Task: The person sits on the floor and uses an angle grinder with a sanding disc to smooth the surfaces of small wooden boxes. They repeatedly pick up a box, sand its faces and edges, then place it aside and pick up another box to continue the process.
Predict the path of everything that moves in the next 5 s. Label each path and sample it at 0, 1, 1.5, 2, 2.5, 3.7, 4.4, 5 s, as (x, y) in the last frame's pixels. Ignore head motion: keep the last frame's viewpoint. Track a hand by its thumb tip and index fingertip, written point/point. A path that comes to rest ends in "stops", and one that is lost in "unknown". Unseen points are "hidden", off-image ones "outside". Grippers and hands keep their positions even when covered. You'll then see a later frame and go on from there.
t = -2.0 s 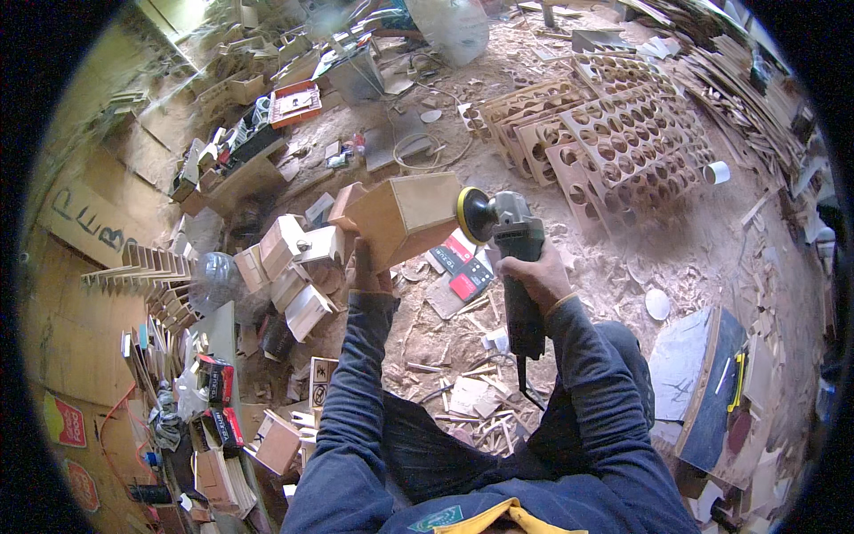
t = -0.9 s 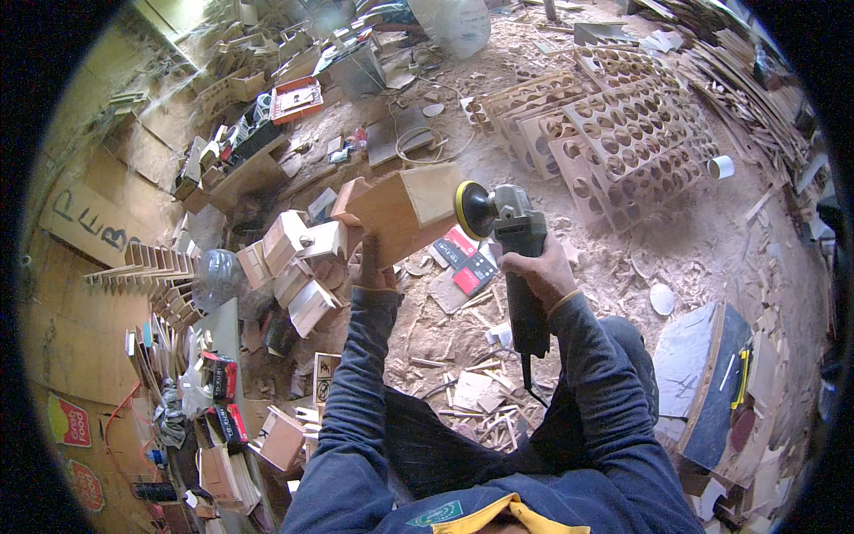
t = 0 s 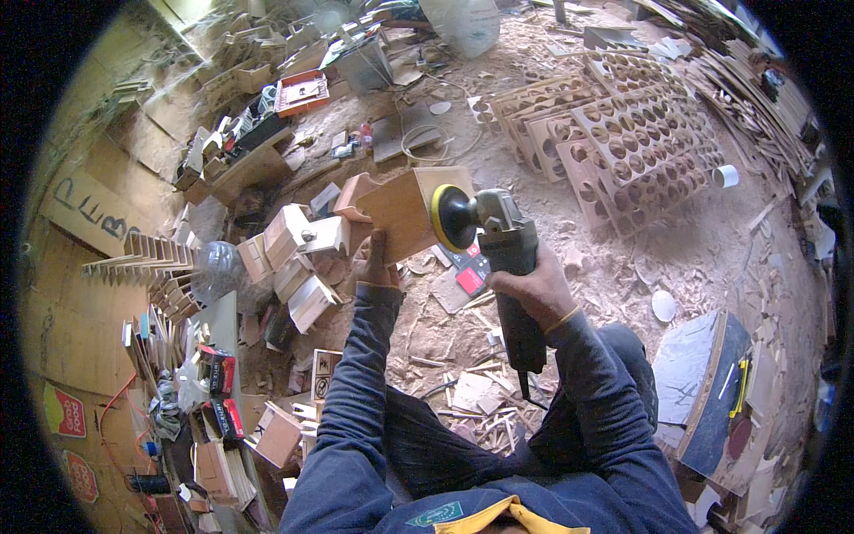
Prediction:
angle grinder with yellow sanding disc: (506, 256) (492, 256) (533, 254) (535, 253) (530, 252) (542, 254) (530, 252) (504, 252)
small wooden box: (407, 214) (403, 212) (409, 213) (409, 211) (409, 212) (416, 211) (417, 215) (427, 228)
left hand: (375, 232)/(384, 237) (362, 234)/(374, 219) (357, 233)/(365, 218) (355, 233)/(363, 218) (360, 235)/(376, 224) (355, 232)/(370, 217) (362, 233)/(379, 221) (387, 237)/(403, 231)
right hand: (490, 277)/(498, 244) (478, 292)/(502, 248) (517, 271)/(529, 246) (519, 268)/(530, 241) (513, 268)/(523, 243) (526, 260)/(534, 246) (514, 265)/(524, 241) (488, 273)/(506, 239)

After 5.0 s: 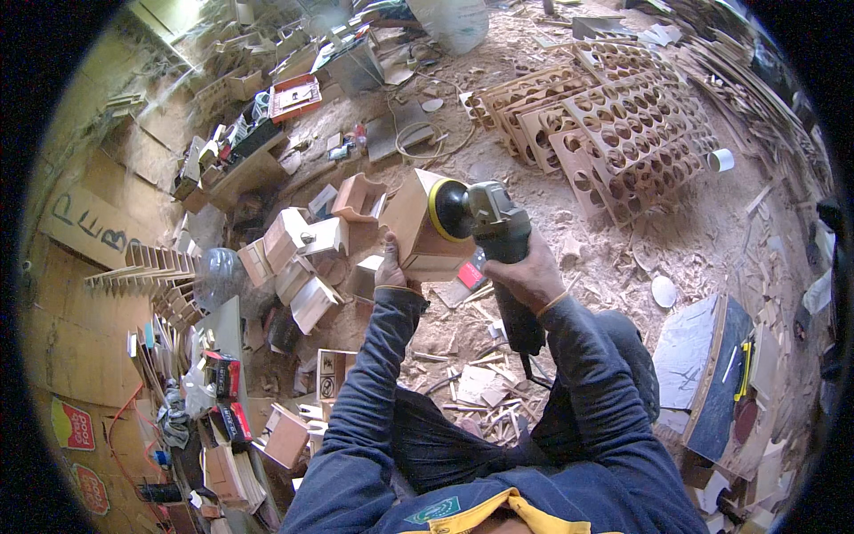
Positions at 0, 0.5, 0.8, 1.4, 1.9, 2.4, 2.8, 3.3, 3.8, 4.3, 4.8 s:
angle grinder with yellow sanding disc: (500, 244) (547, 237) (534, 241) (508, 244) (552, 244) (571, 252) (542, 259) (543, 257) (524, 251) (498, 247) (495, 244)
small wooden box: (423, 224) (414, 212) (418, 217) (418, 234) (342, 257) (288, 291) (284, 297) stops
small wooden box: (283, 437) (283, 437) (283, 437) (283, 437) (283, 437) (283, 437) (286, 437) (278, 414) (249, 374) (336, 244) (349, 245)
left hand: (385, 235)/(400, 229) (357, 234)/(383, 217) (360, 234)/(387, 218) (377, 242)/(397, 236) (311, 240)/(318, 245) (304, 289)/(316, 304) (291, 395)/(286, 400) (276, 408)/(263, 407) (273, 378)/(267, 387) (329, 231)/(318, 242) (345, 232)/(336, 233)
right hand: (485, 265)/(501, 231) (528, 249)/(545, 230) (516, 254)/(530, 229) (493, 260)/(511, 228) (538, 237)/(543, 237) (557, 246)/(566, 247) (531, 254)/(538, 249) (531, 253)/(536, 247) (511, 260)/(518, 240) (487, 273)/(503, 236) (484, 265)/(505, 234)

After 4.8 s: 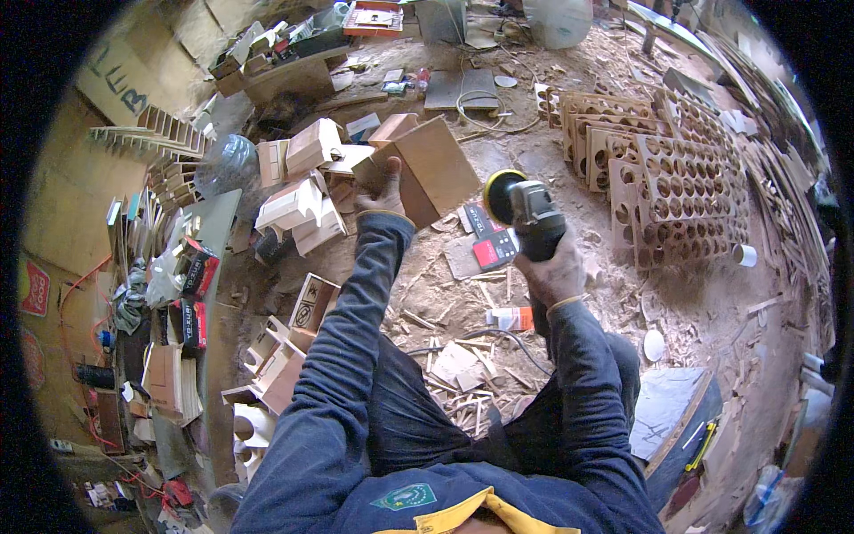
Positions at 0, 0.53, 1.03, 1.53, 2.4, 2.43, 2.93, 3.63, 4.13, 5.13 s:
angle grinder with yellow sanding disc: (536, 235) (517, 246) (539, 239) (503, 253) (556, 241) (560, 240) (520, 261) (531, 266) (534, 238) (550, 249)
small wooden box: (419, 172) (433, 173) (444, 178) (436, 192) (459, 194) (463, 193) (460, 185) (465, 201) (488, 234) (462, 215)
left hand: (394, 160)/(380, 159) (397, 160)/(389, 166) (399, 160)/(383, 164) (392, 173)/(390, 188) (401, 170)/(386, 184) (403, 170)/(387, 183) (412, 167)/(386, 194) (397, 172)/(407, 171) (443, 187)/(455, 209) (406, 160)/(414, 168)
right hand: (519, 251)/(549, 230) (499, 265)/(534, 240) (523, 256)/(553, 236) (493, 276)/(523, 242) (535, 258)/(564, 241) (540, 254)/(569, 240) (515, 285)/(543, 258) (516, 289)/(542, 257) (512, 255)/(548, 228) (532, 266)/(557, 240)

